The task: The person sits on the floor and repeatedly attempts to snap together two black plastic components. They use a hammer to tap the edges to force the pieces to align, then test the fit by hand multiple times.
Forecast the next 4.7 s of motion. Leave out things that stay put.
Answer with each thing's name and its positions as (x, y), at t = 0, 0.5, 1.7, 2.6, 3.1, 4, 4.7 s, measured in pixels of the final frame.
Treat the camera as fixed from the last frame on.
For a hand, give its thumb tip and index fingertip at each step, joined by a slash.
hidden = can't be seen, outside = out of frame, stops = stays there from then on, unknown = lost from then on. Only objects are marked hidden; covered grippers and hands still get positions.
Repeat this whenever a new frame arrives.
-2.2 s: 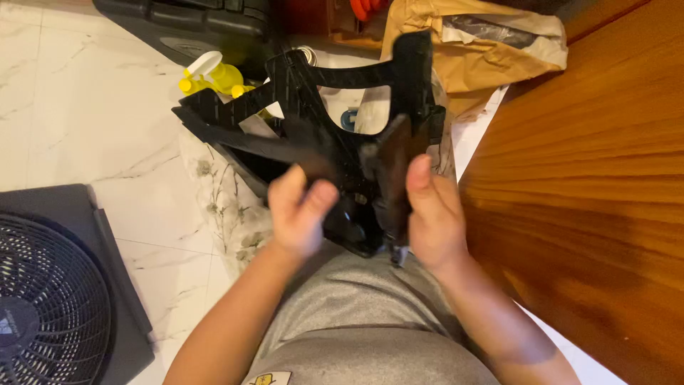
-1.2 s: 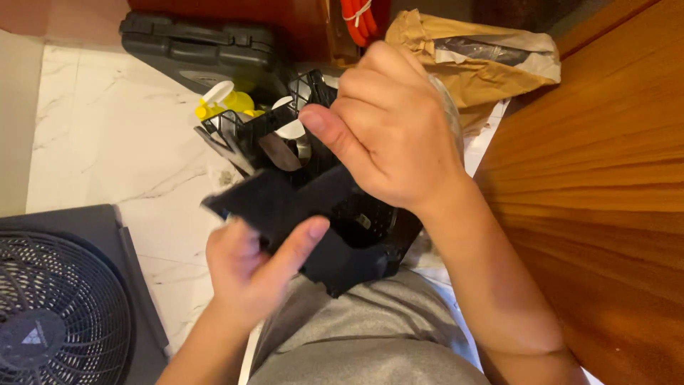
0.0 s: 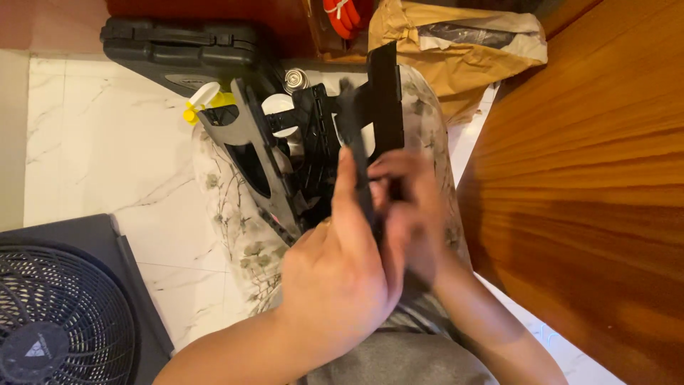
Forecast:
black plastic folding stool: (321, 160) (323, 157) (317, 171) (309, 175) (311, 178) (314, 187) (313, 189)
left hand: (403, 228)/(345, 169) (297, 154)/(302, 143) (329, 161)/(330, 183) (340, 173)/(321, 215) (333, 177)/(325, 216) (330, 185)/(307, 223) (331, 190)/(306, 227)
right hand: (378, 193)/(378, 168) (368, 168)/(362, 157) (387, 122)/(373, 164) (374, 136)/(373, 166) (380, 133)/(368, 166) (374, 148)/(347, 177) (375, 148)/(349, 179)

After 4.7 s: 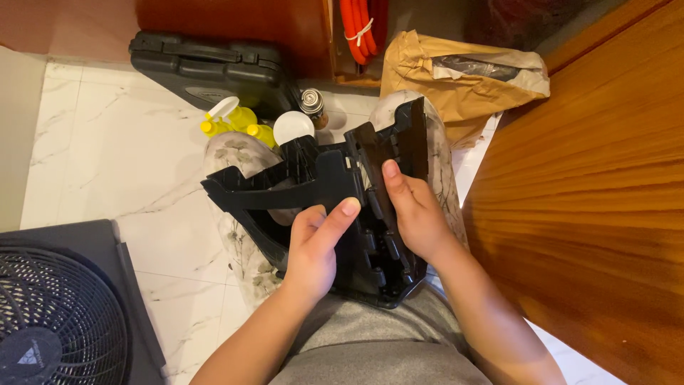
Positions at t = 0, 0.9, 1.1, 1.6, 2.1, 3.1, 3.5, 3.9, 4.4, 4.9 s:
black plastic folding stool: (331, 203) (329, 206) (334, 204) (341, 212) (346, 213) (355, 213) (347, 208) (348, 202) (336, 204) (341, 204)
left hand: (350, 205)/(323, 241) (348, 210)/(323, 249) (348, 205)/(317, 242) (353, 207)/(329, 241) (362, 212)/(348, 233) (382, 227)/(347, 229) (372, 233)/(348, 229) (365, 212)/(359, 200) (365, 219)/(350, 203) (359, 221)/(349, 204)
right hand: (393, 167)/(363, 195) (394, 180)/(382, 205) (395, 182)/(382, 204) (387, 203)/(396, 224) (367, 255)/(376, 209) (378, 237)/(426, 228) (377, 251)/(386, 207) (363, 231)/(390, 198) (415, 92)/(404, 129) (372, 217)/(371, 201)

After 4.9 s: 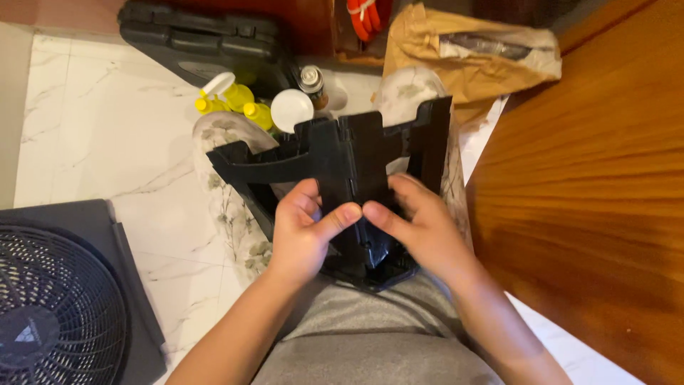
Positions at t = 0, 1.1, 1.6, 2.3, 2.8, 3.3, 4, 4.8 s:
black plastic folding stool: (340, 190) (353, 183) (350, 179) (357, 172) (346, 159) (343, 150) (346, 160) (341, 172)
left hand: (358, 209)/(348, 190) (362, 198)/(332, 200) (375, 220)/(344, 184) (376, 240)/(349, 199) (372, 220)/(345, 183) (362, 209)/(339, 173) (368, 220)/(353, 178) (372, 231)/(339, 207)
right hand: (372, 205)/(371, 187) (359, 205)/(388, 182) (372, 234)/(387, 177) (391, 249)/(400, 170) (398, 217)/(426, 162) (373, 209)/(392, 151) (365, 240)/(398, 182) (378, 242)/(380, 196)

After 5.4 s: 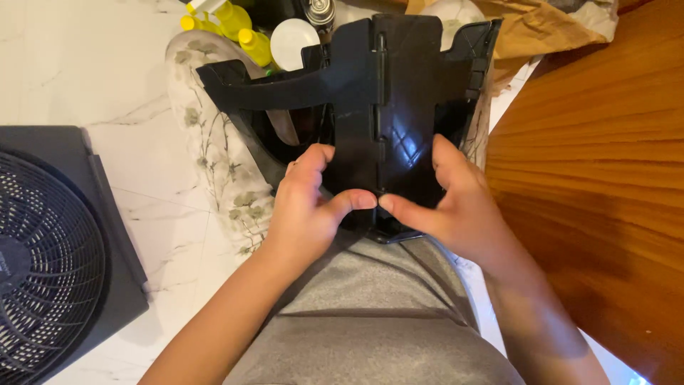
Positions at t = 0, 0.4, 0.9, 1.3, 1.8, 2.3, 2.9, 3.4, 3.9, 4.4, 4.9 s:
black plastic folding stool: (355, 123) (357, 118) (357, 120) (354, 117) (351, 118) (356, 120) (360, 133) (365, 145) (366, 148) (350, 156) (355, 137)
left hand: (374, 199)/(346, 163) (383, 185)/(351, 158) (385, 178)/(347, 144) (376, 182)/(347, 156) (378, 179)/(350, 151) (329, 152)/(320, 138) (371, 155)/(356, 129) (332, 134)/(291, 109) (369, 114)/(345, 50) (369, 111)/(351, 50) (152, 105)/(145, 109)
right hand: (382, 208)/(393, 146) (381, 206)/(403, 143) (391, 193)/(409, 139) (376, 218)/(403, 136) (396, 190)/(399, 133) (378, 195)/(397, 133) (358, 205)/(411, 177) (355, 216)/(406, 194) (356, 209)/(406, 179) (357, 150)/(377, 123) (417, 130)/(423, 113)

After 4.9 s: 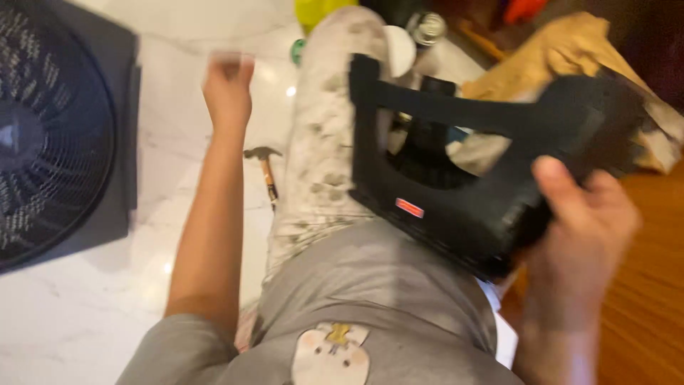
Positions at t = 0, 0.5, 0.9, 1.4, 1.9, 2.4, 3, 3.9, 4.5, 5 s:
black plastic folding stool: (476, 166) (431, 193) (413, 204) (453, 210) (489, 192) (484, 185) (514, 214) (494, 203) (472, 204) (473, 192)
claw hammer with wooden handle: (267, 174) (256, 218) (167, 178) (301, 175) (328, 254) (270, 159) (426, 114) (415, 113) (436, 112) (467, 87)
left hand: (250, 58)/(239, 59) (270, 213)/(253, 211) (165, 193)/(184, 176) (283, 212)/(289, 193) (306, 250)/(315, 220) (317, 194)/(328, 172) (462, 184)/(427, 134) (453, 170)/(419, 133) (457, 164)/(429, 130) (480, 156)/(462, 105)
right hand: (548, 182)/(555, 169) (487, 197)/(492, 184) (429, 211)/(444, 203) (416, 211)/(430, 212) (430, 207)/(470, 226) (438, 228)/(477, 224) (572, 112)/(571, 152) (515, 119)/(539, 159) (455, 180)/(516, 158) (476, 172)/(522, 142)

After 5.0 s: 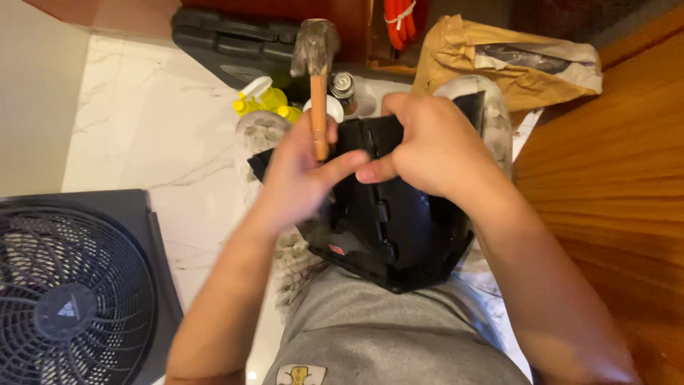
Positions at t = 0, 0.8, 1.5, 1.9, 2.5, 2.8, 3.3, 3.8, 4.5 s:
black plastic folding stool: (374, 192) (370, 187) (369, 181) (382, 178) (390, 178) (388, 181) (384, 175) (378, 176) (383, 177)
claw hammer with wooden handle: (320, 123) (312, 127) (309, 137) (244, 206) (239, 235) (326, 235) (226, 308) (288, 238) (286, 128)
left hand: (364, 163)/(331, 134) (363, 166)/(322, 138) (351, 165)/(316, 152) (255, 228)/(272, 202) (268, 261)/(270, 263) (305, 279)/(312, 249) (297, 280)/(303, 249) (279, 269)/(291, 239) (351, 155)/(303, 141)
right hand: (363, 177)/(391, 138) (354, 198)/(387, 177) (357, 201)/(396, 190) (360, 201)/(394, 183) (359, 205)/(393, 187) (360, 209)/(392, 184) (353, 215)/(395, 196) (348, 216)/(381, 180) (363, 226)/(382, 182)

